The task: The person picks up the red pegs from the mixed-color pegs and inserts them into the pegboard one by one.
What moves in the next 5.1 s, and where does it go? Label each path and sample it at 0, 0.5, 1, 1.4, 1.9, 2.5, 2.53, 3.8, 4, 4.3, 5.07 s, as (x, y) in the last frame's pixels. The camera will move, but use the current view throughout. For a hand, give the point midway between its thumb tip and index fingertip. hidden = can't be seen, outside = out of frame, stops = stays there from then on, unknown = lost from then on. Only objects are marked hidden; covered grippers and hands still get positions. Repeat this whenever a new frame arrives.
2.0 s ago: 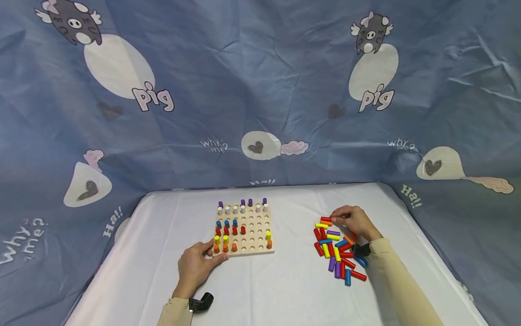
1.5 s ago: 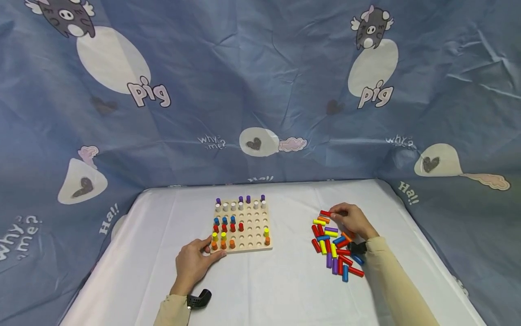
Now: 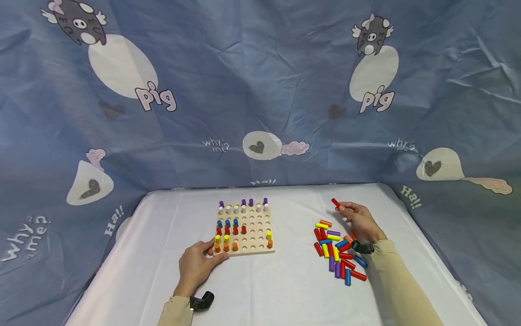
red peg: (335, 202) (307, 206) (269, 218) (257, 228) (251, 230) stops
right hand: (333, 206) (305, 204) (266, 215) (253, 225) (245, 229) (247, 228) (247, 228) (264, 224) (292, 224) (316, 231) (311, 234)

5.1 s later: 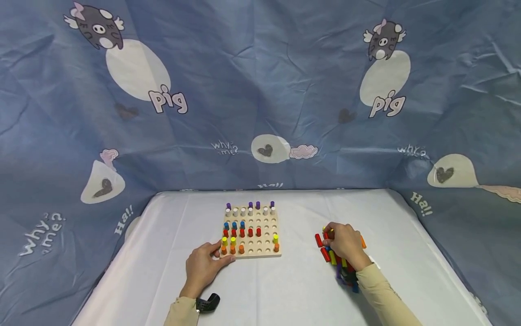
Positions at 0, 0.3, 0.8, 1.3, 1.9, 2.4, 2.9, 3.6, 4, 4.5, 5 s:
red peg: (326, 236) (328, 236) (330, 239) (326, 238) (319, 230) (295, 225) (273, 227) (267, 231) stops
right hand: (319, 238) (321, 237) (324, 231) (322, 231) (315, 226) (293, 222) (271, 224) (262, 228) stops

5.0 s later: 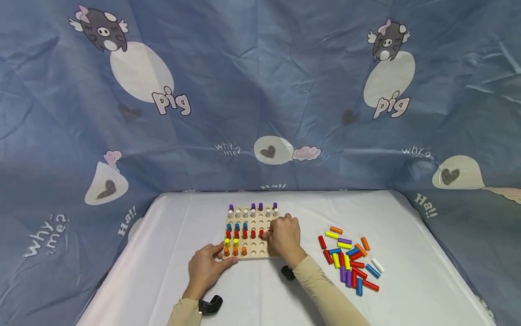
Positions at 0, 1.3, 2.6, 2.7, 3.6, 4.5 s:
red peg: (322, 242) (322, 242) (321, 240) (321, 239) (321, 234) (291, 231)
right hand: (263, 232) (320, 240) (313, 244) (312, 244) (312, 230) (288, 228)

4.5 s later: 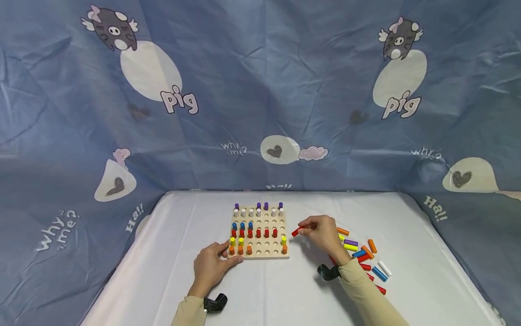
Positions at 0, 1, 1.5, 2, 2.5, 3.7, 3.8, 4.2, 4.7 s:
red peg: (296, 232) (283, 231) stops
red peg: (334, 259) (334, 259) (334, 259) (334, 258) (334, 258) (318, 243) (313, 238) (290, 218) (262, 212)
right hand: (293, 228) (276, 230) (277, 233) (298, 230) (326, 258) (308, 237) (304, 233) (284, 215) (257, 207)

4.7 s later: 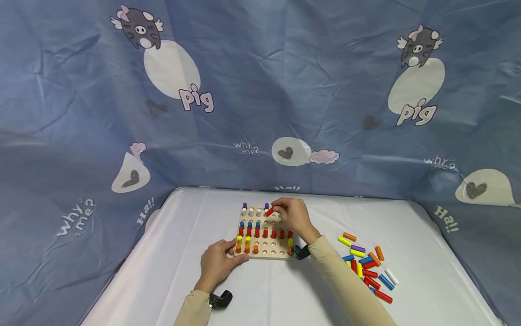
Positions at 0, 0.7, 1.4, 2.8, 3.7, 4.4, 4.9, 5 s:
red peg: (270, 212) (245, 219) stops
right hand: (266, 207) (241, 216) (238, 217) (235, 217) (316, 223) (351, 259) (346, 264) (345, 265)

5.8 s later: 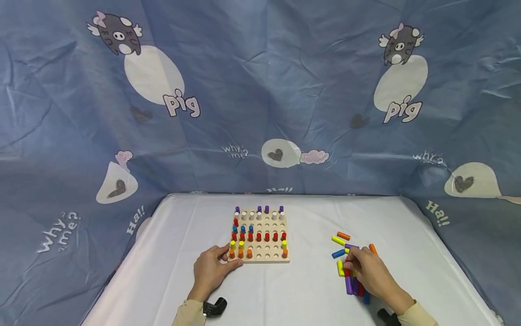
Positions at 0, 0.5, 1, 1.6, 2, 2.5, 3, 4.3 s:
red peg: (347, 269) (333, 244) (296, 225) (257, 217) (250, 220) (246, 221) stops
right hand: (341, 263) (328, 241) (293, 222) (253, 214) (244, 215) (239, 218) (237, 221) (240, 217)

